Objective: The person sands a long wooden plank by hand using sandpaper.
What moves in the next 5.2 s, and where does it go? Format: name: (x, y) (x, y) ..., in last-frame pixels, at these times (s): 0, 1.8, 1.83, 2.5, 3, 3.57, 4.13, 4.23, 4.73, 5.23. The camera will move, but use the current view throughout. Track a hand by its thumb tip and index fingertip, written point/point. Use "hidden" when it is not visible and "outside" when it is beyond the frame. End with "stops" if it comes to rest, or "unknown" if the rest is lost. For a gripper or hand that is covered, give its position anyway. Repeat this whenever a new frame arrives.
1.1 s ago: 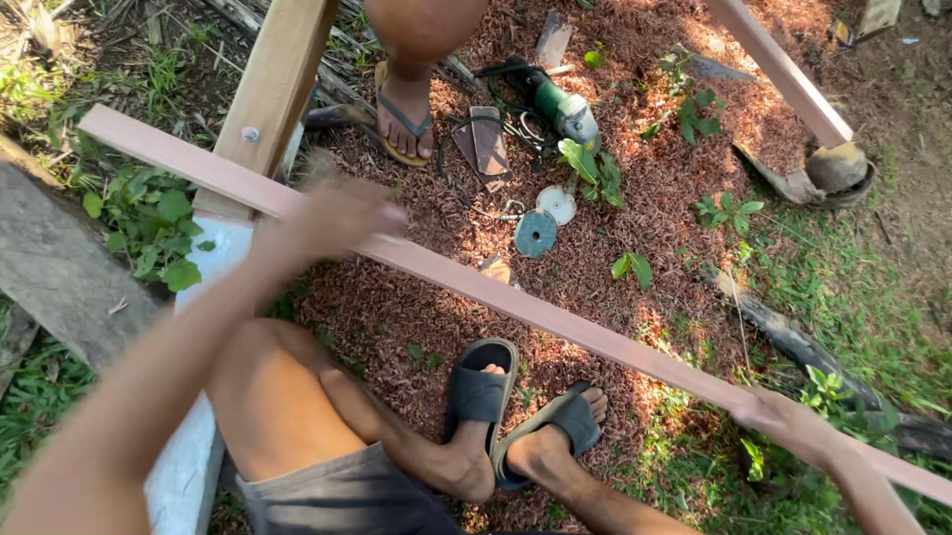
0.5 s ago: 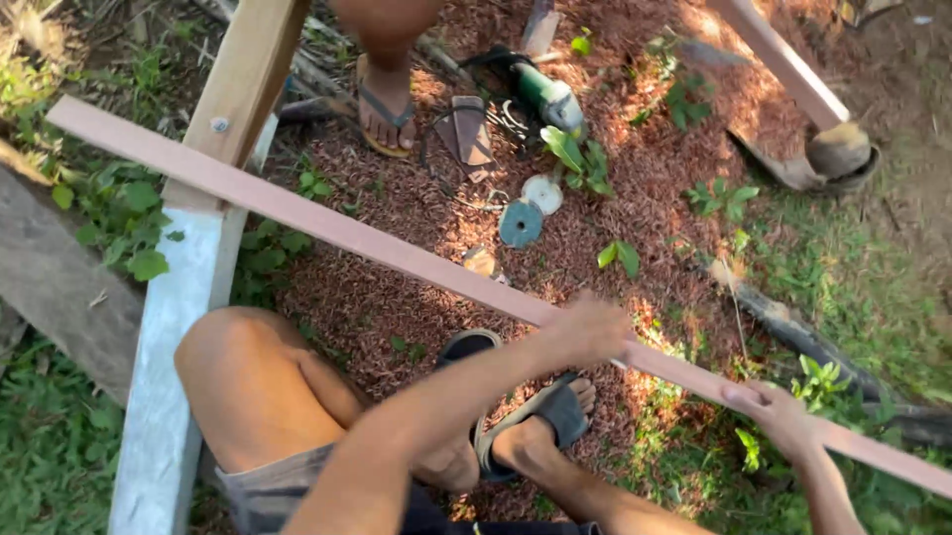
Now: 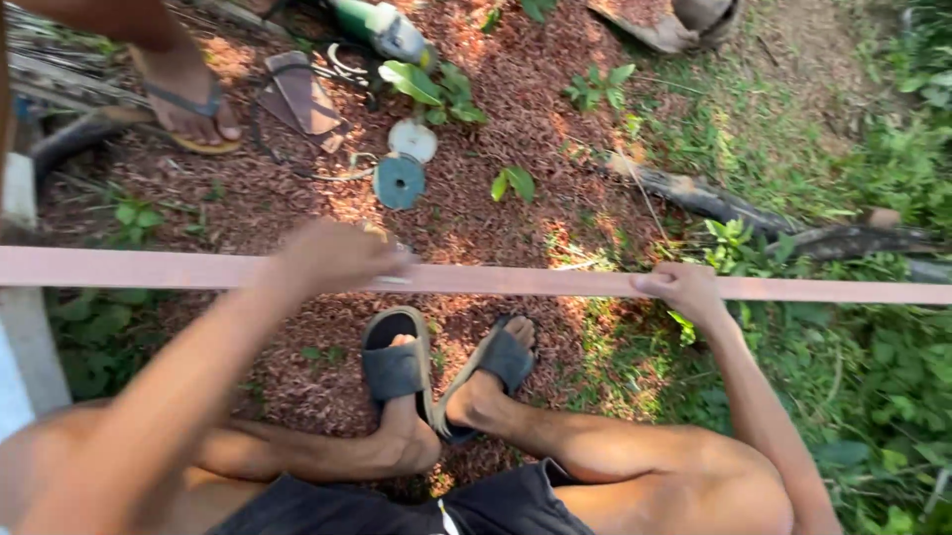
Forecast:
long pinkish wooden plank: (476, 279) (418, 244) (409, 242) (390, 260) (393, 278) (380, 265) (380, 251) (391, 252) (411, 275) (403, 275)
folded piece of sandpaper: (390, 272) (383, 274) (358, 268) (405, 278) (4, 256) (414, 281) (381, 269) (439, 289) (181, 292) (287, 280)
left hand: (410, 264)/(391, 267) (396, 270)/(400, 261) (363, 263)/(360, 263) (423, 277)/(443, 251) (32, 247)/(40, 197) (402, 274)/(419, 263) (347, 290)/(384, 251) (445, 297)/(451, 256) (195, 293)/(208, 271) (311, 268)/(329, 253)
right hand: (637, 284)/(650, 288) (695, 289)/(661, 276) (691, 286)/(655, 282) (592, 310)/(605, 291) (595, 307)/(624, 303) (598, 303)/(624, 282) (600, 300)/(618, 280) (591, 299)/(616, 280) (595, 303)/(618, 291) (595, 302)/(619, 290)

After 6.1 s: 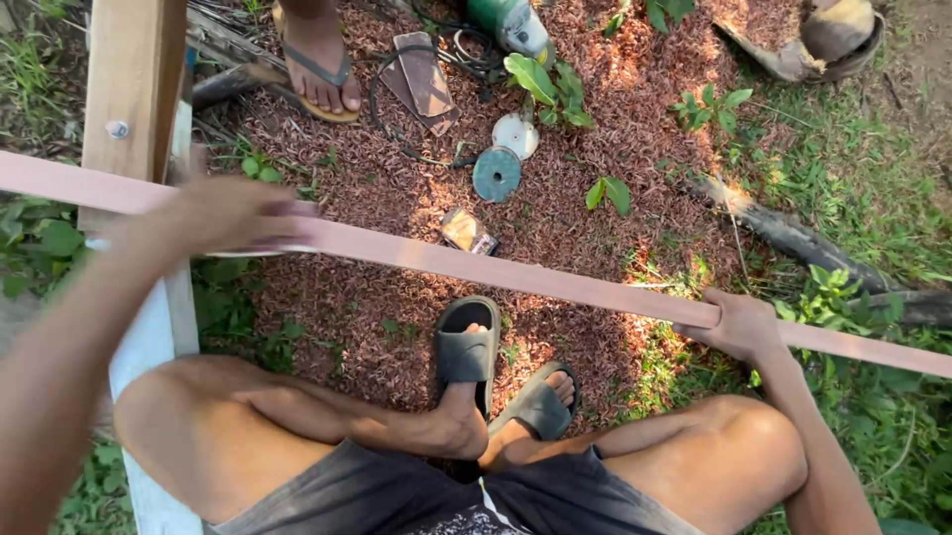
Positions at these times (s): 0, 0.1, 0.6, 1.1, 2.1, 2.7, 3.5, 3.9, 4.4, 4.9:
long pinkish wooden plank: (491, 270) (486, 271) (474, 258) (466, 250) (480, 253) (476, 254) (475, 254) (495, 254) (483, 248) (473, 250)
folded piece of sandpaper: (286, 229) (232, 221) (525, 290) (366, 248) (564, 290) (402, 252) (369, 256) (433, 269) (512, 282) (140, 204)
left hand: (334, 235)/(321, 223) (263, 225)/(249, 207) (539, 288)/(530, 264) (392, 254)/(399, 226) (576, 294)/(564, 271) (425, 268)/(420, 235) (393, 264)/(406, 179) (457, 279)/(454, 202) (534, 296)/(548, 224) (195, 194)/(155, 128)
right hand: (676, 332)/(705, 318) (679, 330)/(703, 321) (682, 332)/(701, 310) (673, 329)/(689, 308) (674, 326)/(698, 322) (674, 328)/(695, 323) (673, 327)/(687, 311) (680, 331)/(703, 324) (675, 330)/(688, 306) (677, 329)/(691, 314)

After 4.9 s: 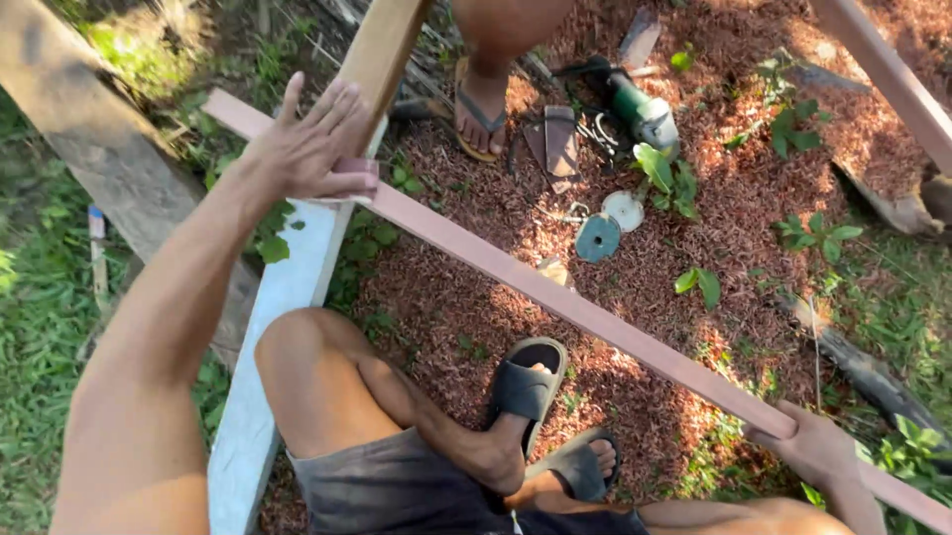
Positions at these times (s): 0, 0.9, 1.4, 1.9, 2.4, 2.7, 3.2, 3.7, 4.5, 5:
long pinkish wooden plank: (558, 299) (560, 303) (567, 298) (571, 323) (586, 331) (582, 328) (575, 319) (570, 318) (565, 322) (555, 311)
folded piece of sandpaper: (351, 180) (376, 186) (653, 360) (518, 262) (534, 276) (522, 261) (523, 277) (662, 350) (636, 333) (436, 240)
left hand: (395, 183)/(380, 129) (408, 193)/(414, 114) (671, 375)/(692, 311) (547, 283)/(568, 213) (562, 299)/(531, 244) (566, 277)/(539, 223) (562, 292)/(541, 257) (681, 364)/(675, 312) (675, 362)/(640, 307) (475, 253)/(479, 200)
right hand: (746, 432)/(762, 423) (745, 430)/(765, 427) (750, 432)/(773, 423) (745, 432)/(771, 430) (747, 442)/(776, 431) (744, 437)/(771, 429) (750, 434)/(781, 432) (742, 433)/(774, 429) (743, 436)/(768, 423) (742, 431)/(778, 440)

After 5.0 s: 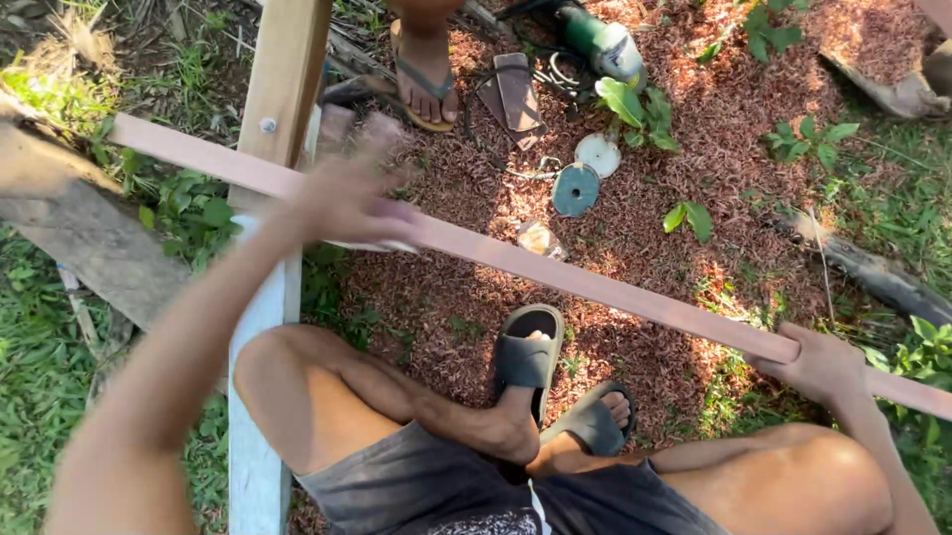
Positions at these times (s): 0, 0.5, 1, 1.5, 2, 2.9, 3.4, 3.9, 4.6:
long pinkish wooden plank: (543, 270) (548, 260) (547, 254) (552, 257) (627, 284) (529, 249) (532, 240) (537, 244) (540, 248)
folded piece of sandpaper: (387, 227) (633, 316) (293, 186) (678, 330) (613, 289) (652, 299) (325, 162) (671, 320) (634, 280)
left hand: (427, 235)/(427, 174) (658, 327)/(678, 259) (344, 198)/(306, 81) (697, 341)/(672, 300) (649, 304)/(615, 278) (674, 303)/(649, 285) (369, 163)/(322, 127) (696, 327)/(678, 288) (669, 278)/(649, 232)
right hand: (747, 359)/(786, 362) (751, 359)/(773, 352) (752, 361)/(781, 363) (752, 357)/(776, 353) (822, 375)/(850, 341) (862, 342)/(874, 332) (882, 327)/(863, 324) (827, 297)/(804, 321) (834, 300)/(807, 325)

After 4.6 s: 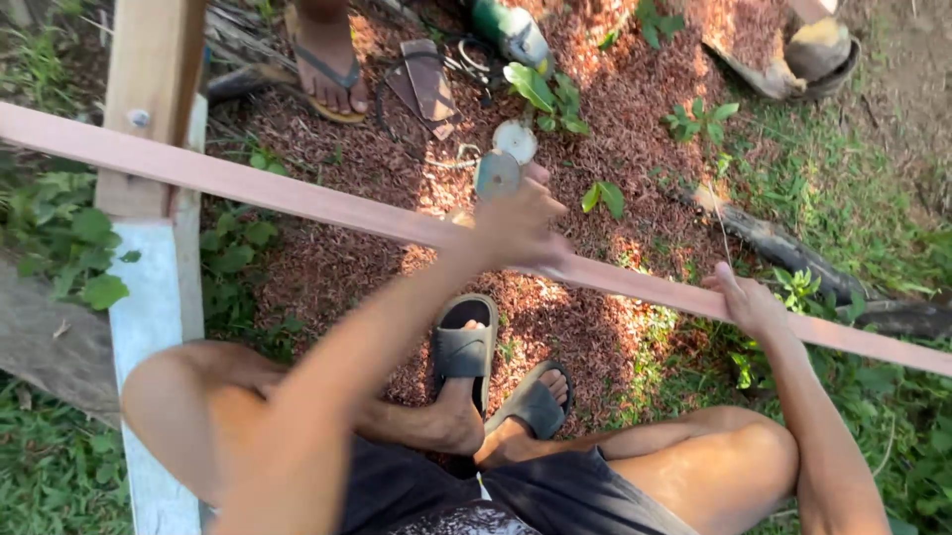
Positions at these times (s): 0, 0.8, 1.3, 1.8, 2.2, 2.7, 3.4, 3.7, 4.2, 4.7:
long pinkish wooden plank: (461, 239) (442, 232) (451, 235) (456, 222) (463, 233) (465, 235) (455, 238) (463, 235) (458, 236) (451, 231)
folded piece of sandpaper: (544, 260) (525, 256) (245, 178) (606, 279) (241, 170) (648, 296) (570, 261) (587, 270) (463, 233) (377, 220)
left hand: (573, 255)/(554, 212) (547, 256)/(518, 203) (299, 175)/(256, 92) (626, 287)/(620, 209) (284, 164)/(237, 81) (668, 305)/(659, 232) (597, 255)/(561, 222) (610, 267)/(565, 242) (490, 233)/(458, 206) (412, 216)/(366, 162)
right hand: (721, 262)/(704, 287) (704, 255)/(687, 280) (704, 254)/(686, 281) (703, 249)/(685, 277) (705, 248)/(689, 276) (706, 245)/(689, 274) (704, 250)/(687, 271) (705, 249)/(689, 274) (703, 247)/(687, 271) (711, 247)/(689, 273)

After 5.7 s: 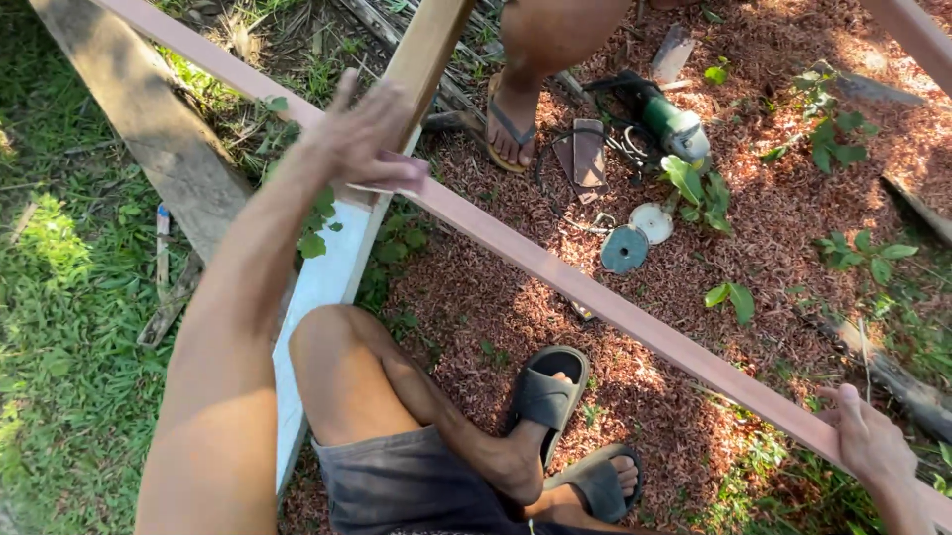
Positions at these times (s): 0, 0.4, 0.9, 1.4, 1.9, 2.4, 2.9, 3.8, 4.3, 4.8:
long pinkish wooden plank: (550, 270) (561, 270) (592, 311) (607, 325) (598, 318) (605, 308) (628, 319) (618, 305) (623, 300) (626, 311)
folded piece of sandpaper: (399, 174) (669, 358) (440, 202) (753, 395) (438, 199) (746, 388) (570, 285) (757, 396) (773, 401) (739, 386)
left hand: (440, 184)/(430, 118) (689, 360)/(706, 311) (466, 213)/(477, 159) (772, 396)/(768, 341) (466, 204)/(463, 141) (777, 393)/(738, 343) (561, 246)/(518, 256) (533, 270)/(530, 232) (529, 278)/(537, 231) (525, 281)/(536, 235)
right hand: (843, 381)/(820, 390) (837, 381)/(812, 395) (847, 385)/(817, 393) (843, 384)/(823, 395) (847, 386)/(817, 397) (820, 370)/(799, 356) (515, 304)/(567, 266) (722, 384)/(759, 377) (738, 385)/(767, 379) (664, 370)/(719, 356)

